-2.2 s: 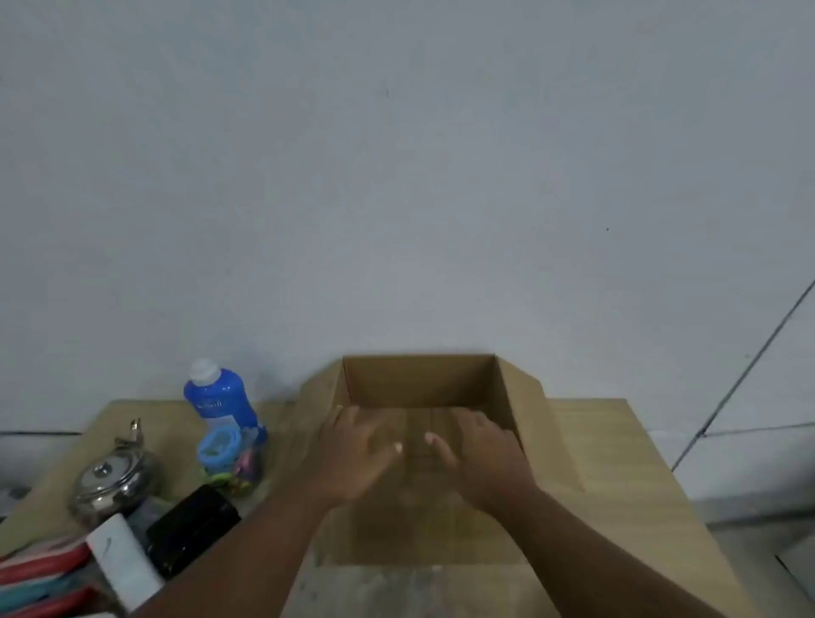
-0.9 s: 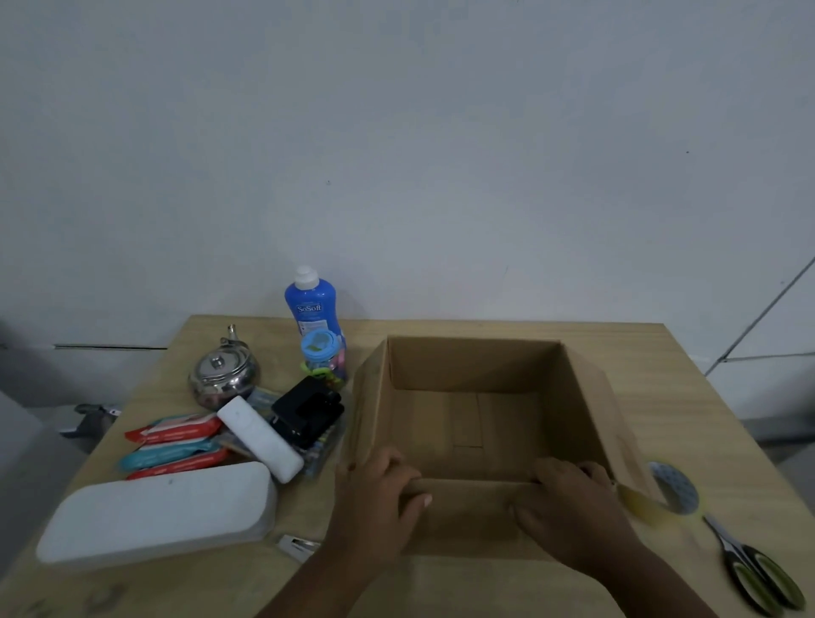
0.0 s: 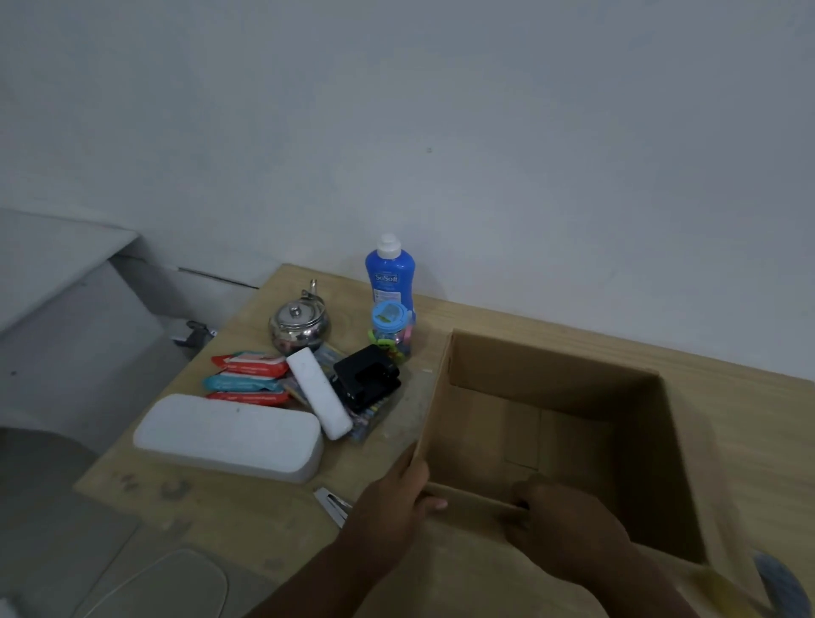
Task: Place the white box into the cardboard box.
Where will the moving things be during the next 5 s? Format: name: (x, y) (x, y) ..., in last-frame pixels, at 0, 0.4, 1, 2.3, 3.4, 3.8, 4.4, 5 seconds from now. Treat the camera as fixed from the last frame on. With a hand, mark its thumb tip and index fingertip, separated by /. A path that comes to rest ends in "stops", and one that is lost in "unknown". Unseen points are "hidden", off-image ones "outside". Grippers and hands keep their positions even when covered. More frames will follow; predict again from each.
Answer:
white rounded plastic box: (229, 436) (229, 436) (228, 437) (350, 305) (540, 391) (538, 398) (536, 402) (535, 404)
left hand: (442, 491)/(428, 481) (360, 472)/(334, 425) (164, 417)/(131, 415) (286, 288)/(277, 279) (458, 357)/(445, 345) (467, 361)/(456, 358) (470, 359)/(461, 358) (477, 357)/(463, 356)
right hand: (495, 524)/(515, 517) (390, 438)/(394, 443) (306, 431)/(321, 442) (402, 312)/(454, 311) (583, 404)/(587, 428) (586, 402)/(574, 428) (526, 421)/(546, 393) (533, 436)/(550, 387)

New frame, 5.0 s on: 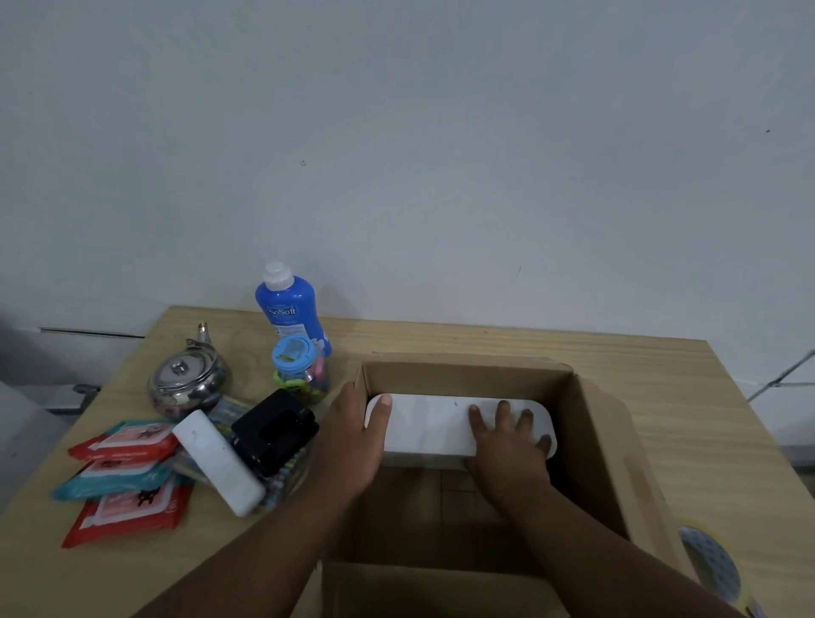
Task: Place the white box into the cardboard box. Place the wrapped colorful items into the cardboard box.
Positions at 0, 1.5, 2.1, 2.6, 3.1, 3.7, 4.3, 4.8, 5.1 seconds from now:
wrapped pack of colorful pencils: (252, 472) (252, 472) (252, 472) (252, 472) (241, 460) (253, 466) (270, 404) (266, 397) (303, 387)
long slim white case: (218, 461) (218, 461) (218, 461) (200, 468) (186, 471) (135, 464) (221, 486) stops
black hole punch: (274, 431) (276, 431) (253, 426) (272, 407) stops
left hand: (387, 391)/(375, 389) (273, 427)/(253, 432) (246, 413)/(238, 412) (225, 474)/(224, 464) (225, 488)/(230, 456) (194, 455)/(218, 434) (277, 421)/(281, 397) (257, 340)/(260, 318) (291, 314)/(279, 273)
right hand: (465, 458)/(476, 400) (271, 465)/(288, 461) (263, 468)/(284, 453) (285, 475)/(307, 473) (262, 481)/(269, 475) (266, 466)/(287, 455) (280, 368)/(286, 375) (292, 381)/(331, 316) (340, 313)/(349, 294)

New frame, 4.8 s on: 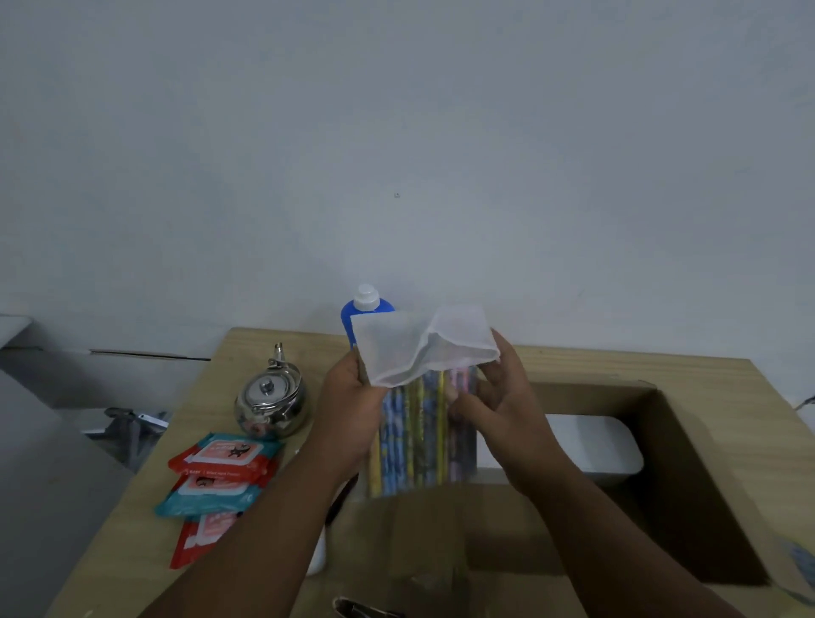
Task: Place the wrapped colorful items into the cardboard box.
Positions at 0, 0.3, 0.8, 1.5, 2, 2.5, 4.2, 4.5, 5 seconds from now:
wrapped pack of colorful pencils: (423, 408) (471, 398) (601, 395) (678, 397) (672, 398) (675, 351) (586, 533) stops
left hand: (408, 355)/(407, 335) (445, 331)/(429, 295) (523, 325)/(546, 296) (633, 326)/(572, 300) (609, 344)/(590, 337) (633, 327)/(613, 336) (536, 520)/(536, 510) (546, 522)/(551, 514) (576, 517)/(579, 514)
right hand: (444, 393)/(467, 334) (493, 330)/(490, 314) (627, 313)/(609, 288) (665, 330)/(686, 291) (676, 350)/(644, 343) (630, 389)/(622, 357) (614, 509)/(608, 513) (605, 553)/(590, 546) (599, 537)/(589, 526)

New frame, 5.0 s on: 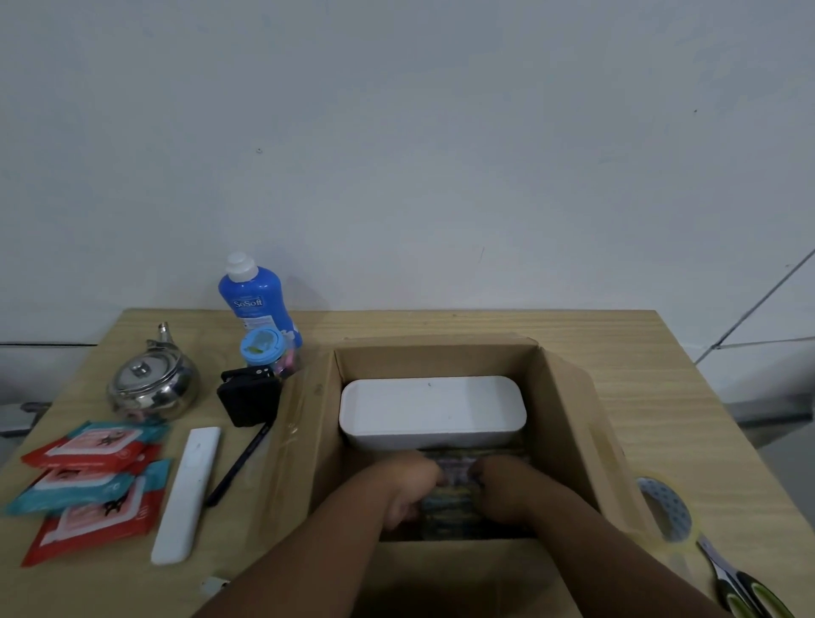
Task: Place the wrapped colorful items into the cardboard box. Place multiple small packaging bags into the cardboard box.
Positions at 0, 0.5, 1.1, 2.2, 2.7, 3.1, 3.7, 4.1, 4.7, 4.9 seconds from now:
wrapped pack of colorful pencils: (456, 493) (434, 495) stops
red and teal wipes packet: (96, 445) (96, 445) (96, 445) (94, 449) (139, 422) (352, 397) (325, 489) (330, 499) (259, 512) (259, 512)
left hand: (446, 479)/(452, 475) (367, 393)/(380, 376) (172, 478)/(164, 462) (105, 515)/(103, 468) (108, 449)/(136, 445) (304, 438)/(294, 399) (287, 440)/(305, 433) (281, 442)/(291, 415) (191, 448)/(234, 449) (135, 462)/(139, 456)
right hand: (473, 495)/(470, 485) (449, 434)/(443, 418) (214, 514)/(224, 479) (147, 456)/(152, 467) (187, 415)/(187, 419) (372, 398)/(373, 391) (347, 487)/(355, 483) (354, 483)/(369, 468) (244, 425)/(256, 428) (179, 463)/(228, 460)

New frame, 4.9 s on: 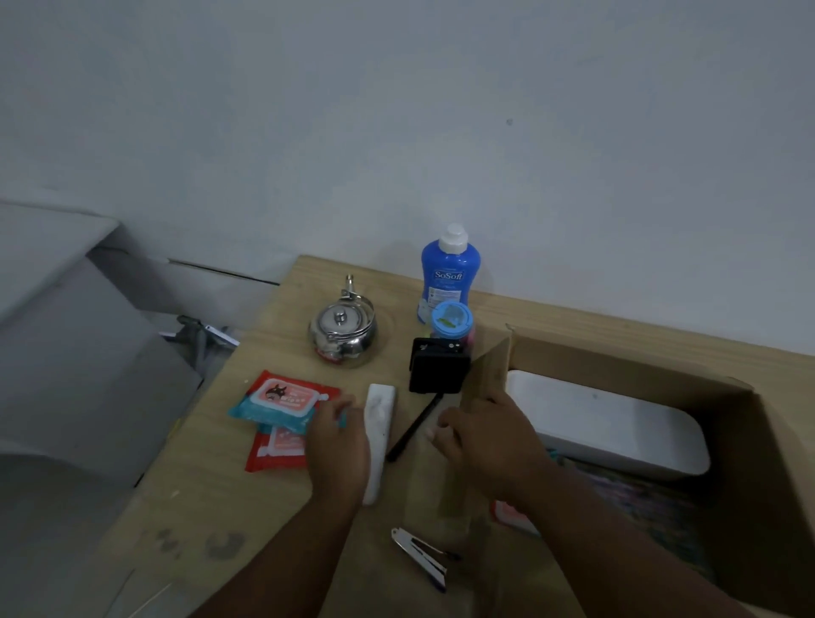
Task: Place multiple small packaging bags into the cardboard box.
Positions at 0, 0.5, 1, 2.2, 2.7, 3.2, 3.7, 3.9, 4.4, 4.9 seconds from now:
red and teal wipes packet: (284, 400) (287, 401) (309, 397) (573, 457) (526, 488) (529, 490) (528, 480) stops
red and teal wipes packet: (280, 447) (280, 447) (280, 447) (280, 447) (280, 447) (280, 447) (280, 447) (280, 447) (297, 440) (291, 423)
left hand: (353, 407)/(353, 401) (294, 401)/(269, 422) (299, 406)/(299, 415) (509, 411)/(516, 391) (510, 408)/(510, 387) (507, 409)/(515, 398) (428, 438)/(444, 435) (354, 434)/(354, 422) (326, 442)/(275, 464) (311, 435)/(279, 442)
right hand: (425, 425)/(438, 427) (417, 430)/(443, 432) (416, 427)/(438, 424) (573, 437)/(570, 440) (521, 475)/(523, 470) (527, 462)/(526, 471) (446, 383)/(444, 386) (424, 398)/(435, 396) (414, 412)/(437, 414) (417, 404)/(434, 401)

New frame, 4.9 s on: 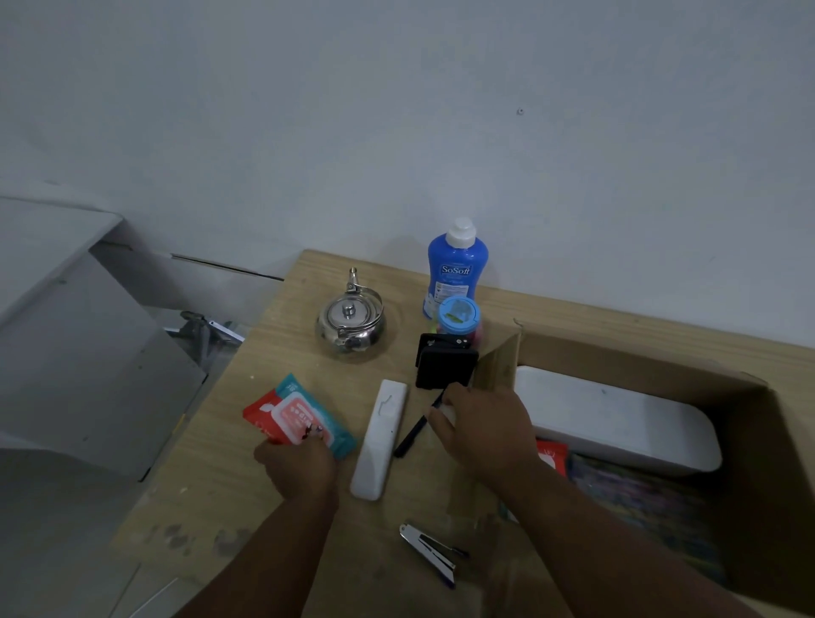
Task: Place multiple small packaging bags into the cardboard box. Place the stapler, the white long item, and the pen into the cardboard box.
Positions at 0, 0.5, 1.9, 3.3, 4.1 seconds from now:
red and teal wipes packet: (299, 419) (453, 395) (541, 496) (570, 488) (570, 488)
small metal stapler: (432, 552) (432, 552) (432, 552) (428, 553) (394, 438)
left hand: (319, 431)/(287, 438) (435, 398)/(429, 385) (517, 409)/(518, 398) (415, 559)/(429, 535) (383, 460)/(389, 444)
right hand: (427, 401)/(444, 398) (492, 354)/(475, 342) (520, 480)/(507, 438) (474, 507)/(491, 506) (467, 483)/(465, 459)

